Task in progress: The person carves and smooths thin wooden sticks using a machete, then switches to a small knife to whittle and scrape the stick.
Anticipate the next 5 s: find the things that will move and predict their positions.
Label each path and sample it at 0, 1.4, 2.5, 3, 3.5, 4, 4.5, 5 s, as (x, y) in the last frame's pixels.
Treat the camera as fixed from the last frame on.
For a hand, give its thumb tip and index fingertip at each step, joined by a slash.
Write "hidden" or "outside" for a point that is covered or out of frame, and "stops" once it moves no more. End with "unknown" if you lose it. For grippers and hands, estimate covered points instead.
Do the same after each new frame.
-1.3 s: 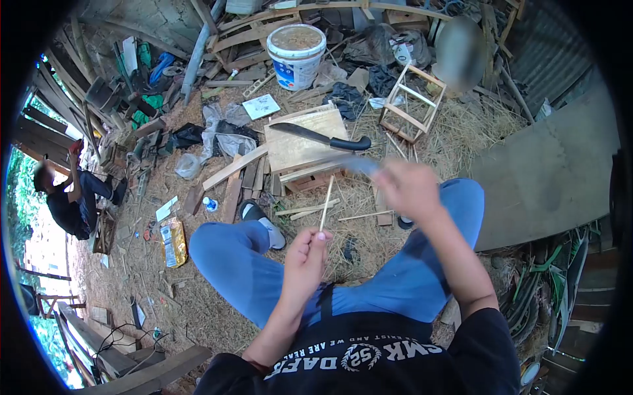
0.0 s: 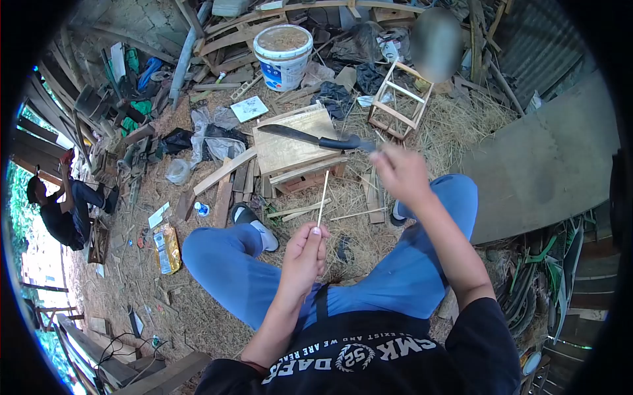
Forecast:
small knife with a shiny blade and black handle: (364, 145) (318, 216) (335, 187) (318, 220) (337, 175) (316, 195) (379, 117) (352, 146)
thin pale wooden stick: (319, 219) (316, 213) (305, 211) (323, 205) (307, 216) (308, 212) (324, 231) (322, 229)
left hand: (316, 228)/(327, 234) (315, 228)/(324, 231) (302, 221)/(314, 227) (315, 229)/(323, 236) (304, 218)/(316, 229) (303, 207)/(314, 221) (319, 237)/(326, 250) (317, 228)/(324, 243)
right hand: (369, 159)/(380, 161) (339, 222)/(355, 213) (352, 191)/(367, 191) (336, 225)/(353, 206) (352, 186)/(363, 184) (336, 199)/(358, 188) (386, 126)/(393, 137) (354, 172)/(370, 170)

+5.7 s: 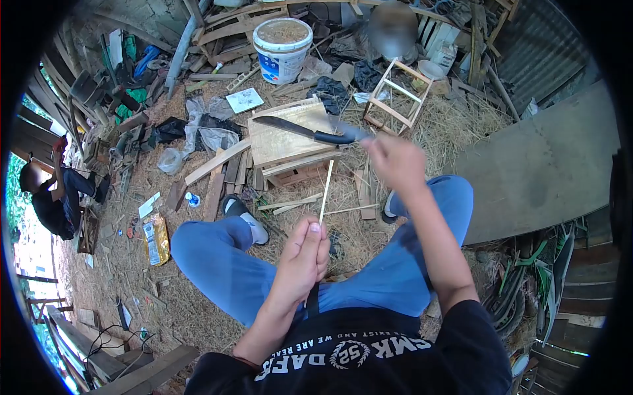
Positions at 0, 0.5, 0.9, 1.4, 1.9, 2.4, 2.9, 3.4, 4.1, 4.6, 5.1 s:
small knife with a shiny blade and black handle: (356, 133) (314, 215) (319, 199) (348, 137) (359, 139) (375, 146) (347, 164) (319, 187) (312, 192) (314, 213) (348, 149)
thin pale wooden stick: (321, 219) (320, 205) (320, 216) (330, 223) (323, 201) (288, 192) (284, 182) (304, 140) (329, 148) (332, 156) (329, 173)
left hand: (314, 222)/(323, 234) (314, 221)/(320, 235) (313, 217)/(321, 233) (327, 227)/(333, 236) (313, 206)/(312, 204) (323, 199)/(330, 192) (300, 193)/(309, 199) (297, 202)/(309, 208) (311, 216)/(325, 226) (316, 218)/(328, 231) (312, 230)/(323, 243)
right hand: (360, 150)/(375, 154) (336, 215)/(356, 204) (338, 206)/(359, 197) (354, 161)/(350, 183) (356, 177)/(361, 178) (348, 182)/(352, 184) (332, 204)/(336, 205) (341, 197)/(347, 190) (335, 200)/(353, 190) (339, 218)/(354, 208) (357, 163)/(368, 165)

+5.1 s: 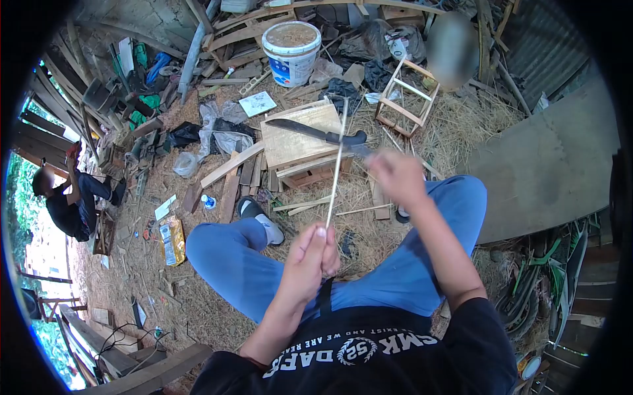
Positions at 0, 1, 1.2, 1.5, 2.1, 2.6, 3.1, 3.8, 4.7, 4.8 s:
small knife with a shiny blade and black handle: (356, 149) (327, 223) (326, 222) (331, 211) (350, 184) (382, 125) (375, 134) (303, 130) (281, 129) (280, 129)
thin pale wooden stick: (336, 173) (347, 165) (342, 164) (352, 177) (344, 182) (353, 208) (312, 175) (271, 128) (272, 123) (273, 124)
left hand: (321, 228)/(331, 241) (326, 229)/(335, 244) (327, 224)/(336, 238) (332, 233)/(341, 248) (327, 233)/(337, 249) (326, 244)/(331, 256) (256, 179)/(260, 182) (261, 122)/(261, 121) (267, 124)/(267, 122) (267, 124)/(267, 123)
right hand: (365, 163)/(376, 165) (351, 226)/(369, 217) (349, 222)/(364, 213) (355, 214)/(371, 206) (361, 201)/(376, 196) (378, 153)/(381, 158) (367, 163)/(369, 166) (302, 148)/(303, 156) (284, 146)/(289, 156) (283, 146)/(287, 156)

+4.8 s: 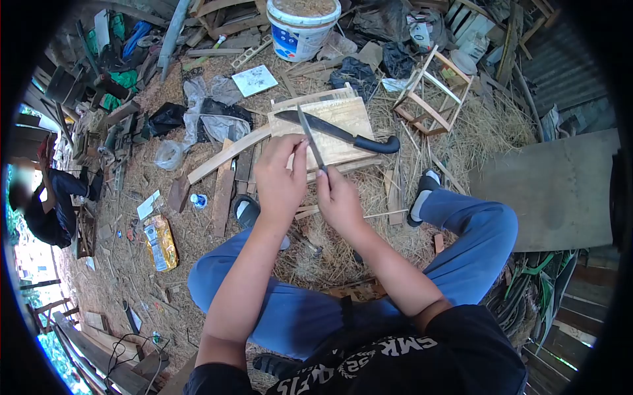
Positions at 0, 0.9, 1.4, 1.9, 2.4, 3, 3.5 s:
small knife with a shiny blade and black handle: (313, 144) (316, 157) (312, 154) (327, 167) (316, 156) (330, 169) (415, 126)
thin pale wooden stick: (311, 143) (316, 153) (321, 152) (321, 148) (319, 150) (308, 149) (327, 138)
left hand: (302, 144)/(301, 141) (302, 152)/(301, 150) (304, 152)/(303, 149) (306, 142)/(306, 140) (302, 144)/(302, 144) (289, 141)/(290, 140) (256, 135)/(259, 134)
right hand: (319, 171)/(322, 181) (322, 181)/(329, 186) (320, 186)/(324, 186) (330, 188)/(333, 191) (327, 184)/(331, 187) (332, 187)/(338, 191) (399, 140)/(390, 148)

